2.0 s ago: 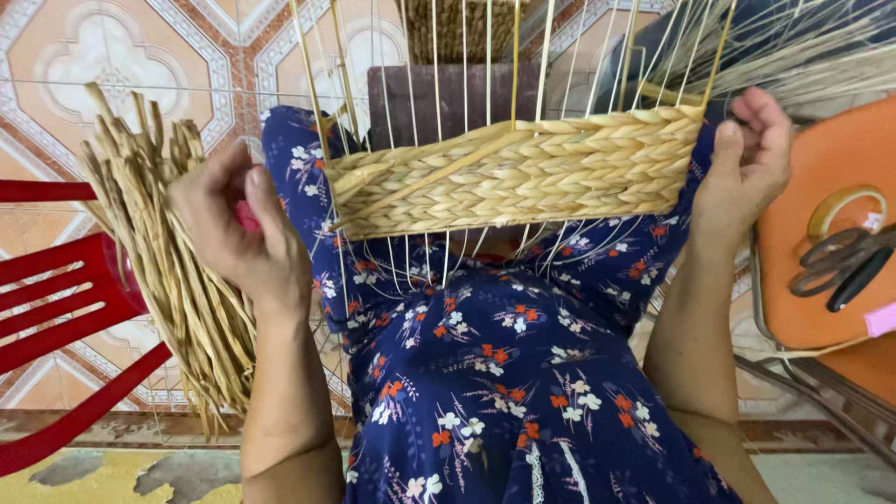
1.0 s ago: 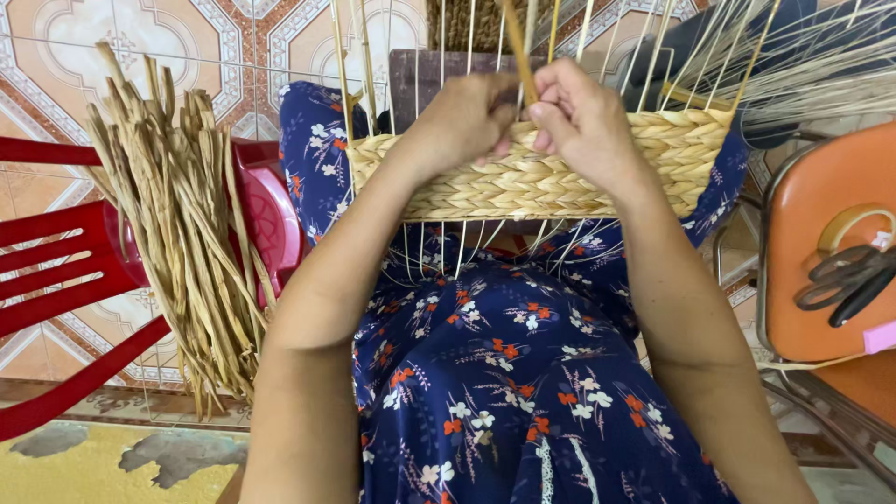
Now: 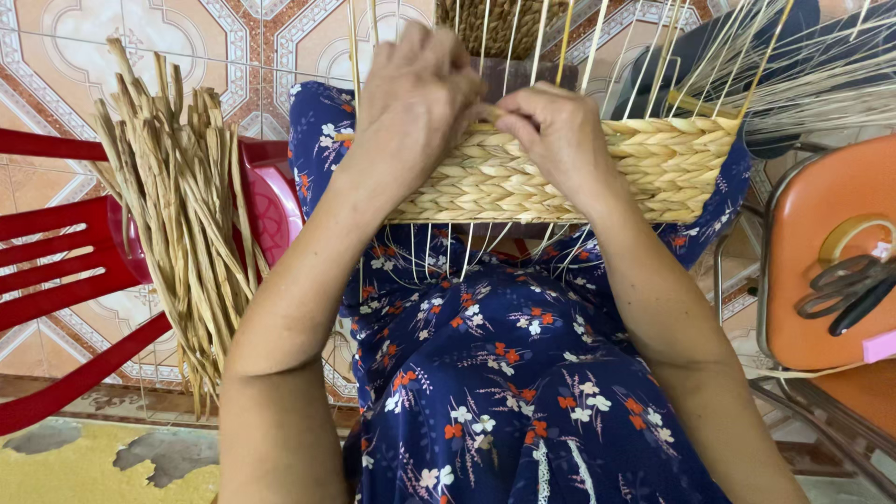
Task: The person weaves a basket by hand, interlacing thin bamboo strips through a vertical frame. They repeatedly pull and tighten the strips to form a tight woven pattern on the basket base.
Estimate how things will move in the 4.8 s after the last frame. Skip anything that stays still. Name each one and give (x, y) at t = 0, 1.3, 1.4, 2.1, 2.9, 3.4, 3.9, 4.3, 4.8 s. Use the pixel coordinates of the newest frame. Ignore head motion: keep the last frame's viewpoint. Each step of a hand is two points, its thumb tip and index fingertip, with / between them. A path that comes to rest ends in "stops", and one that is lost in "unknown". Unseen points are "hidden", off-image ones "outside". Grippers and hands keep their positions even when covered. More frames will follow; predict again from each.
woven basket with upright spokes: (546, 171) (549, 166) (550, 165) (549, 169) (551, 165) (547, 170) (547, 172) (553, 162) (537, 155)
short dried fiber strip: (487, 111) (375, 153) (485, 125) (510, 32) (362, 141) (438, 77) (459, 69) (441, 142) (419, 148)
left hand: (484, 111)/(468, 97) (465, 146)/(475, 118) (459, 136)/(463, 117) (503, 87)/(494, 94) (450, 159)/(454, 114) (441, 103)/(413, 101) (484, 123)/(474, 114) (424, 126)/(397, 121) (193, 134)/(184, 127)
right hand: (497, 114)/(501, 109) (539, 75)/(537, 72) (521, 92)/(517, 83) (511, 99)/(502, 93) (506, 77)/(508, 72) (468, 105)/(471, 100) (475, 99)/(477, 101) (471, 102)/(470, 91) (545, 96)/(538, 69)

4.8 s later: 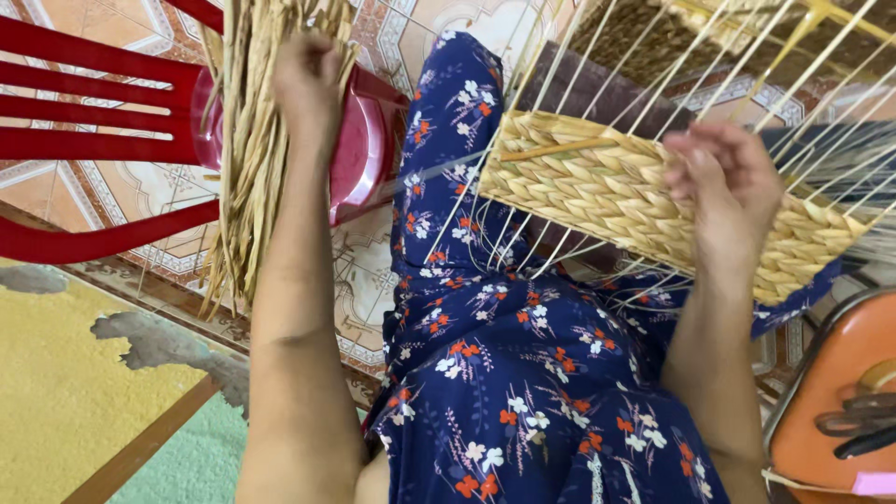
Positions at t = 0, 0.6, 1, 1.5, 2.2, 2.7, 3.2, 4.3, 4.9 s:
woven basket with upright spokes: (661, 199) (663, 202) (666, 202) (682, 209) (682, 215) (680, 213) (679, 212) (666, 208) (674, 203)
long dried fiber strip: hidden (271, 82) (314, 64) (466, 121) (462, 108) (460, 108) (440, 115) (468, 155) (395, 181)
left hand: (332, 48)/(328, 38) (279, 25)/(287, 27) (432, 20)/(444, 19) (602, 137)/(601, 128) (596, 140)/(593, 131) (579, 156)/(593, 130) (593, 104)/(568, 91) (502, 100)/(497, 91) (311, 46)/(295, 45)
right hand: (697, 148)/(702, 121) (699, 186)/(695, 171) (681, 149)/(678, 127) (637, 146)/(640, 142) (624, 170)/(628, 169) (634, 100)/(637, 103) (596, 118)/(594, 116) (607, 114)/(612, 99) (674, 149)/(669, 135)

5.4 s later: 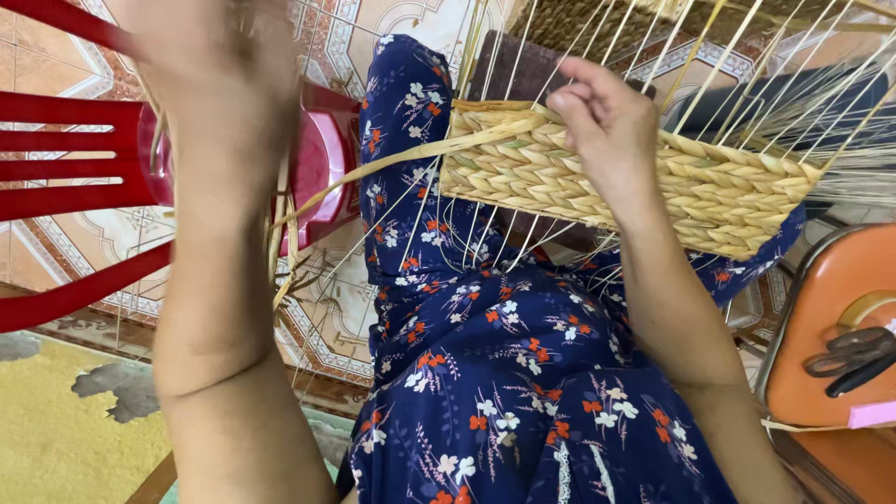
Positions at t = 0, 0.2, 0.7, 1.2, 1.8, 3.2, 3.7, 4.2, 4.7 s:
long dried fiber strip: (399, 157) (399, 157) (399, 157) (399, 157) hidden (506, 31) (407, 13) (286, 167) (344, 124)
long dried fiber strip: (161, 119) (357, 130) (370, 123) (379, 105) (375, 142) (462, 135) (462, 135) (462, 135) (351, 215)
left hand: (317, 25)/(325, 10) (523, 120)/(531, 100) (525, 118)/(524, 107) (521, 110)/(517, 100) (518, 153)/(508, 115) (514, 68)/(509, 80) (503, 45)/outside (457, 102)/(434, 101) (487, 149)/(478, 114)
right hand: (565, 96)/(564, 70) (548, 86)/(549, 75) (555, 128)/(559, 122) (546, 144)/(553, 139) (552, 77)/(554, 79) (534, 89)/(536, 74) (506, 87)/(497, 82) (509, 90)/(512, 85) (511, 94)/(515, 85)

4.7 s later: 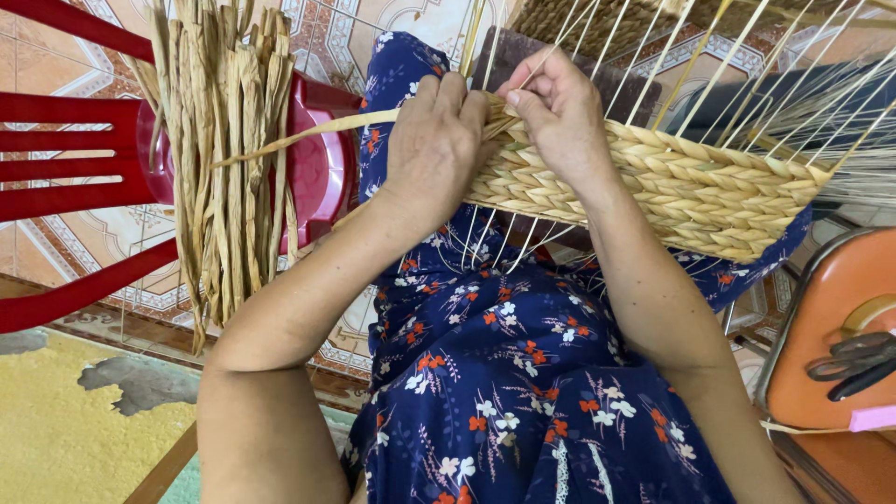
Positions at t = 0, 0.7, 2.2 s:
long dried fiber strip: (343, 123) (346, 152) (482, 48)
long dried fiber strip: (350, 216) hidden (436, 160)
left hand: (488, 149)/(478, 113) (469, 122)/(483, 95) (466, 24)/(483, 3)
right hand: (512, 93)/(516, 84) (538, 69)/(530, 64) (499, 84)/(489, 66)

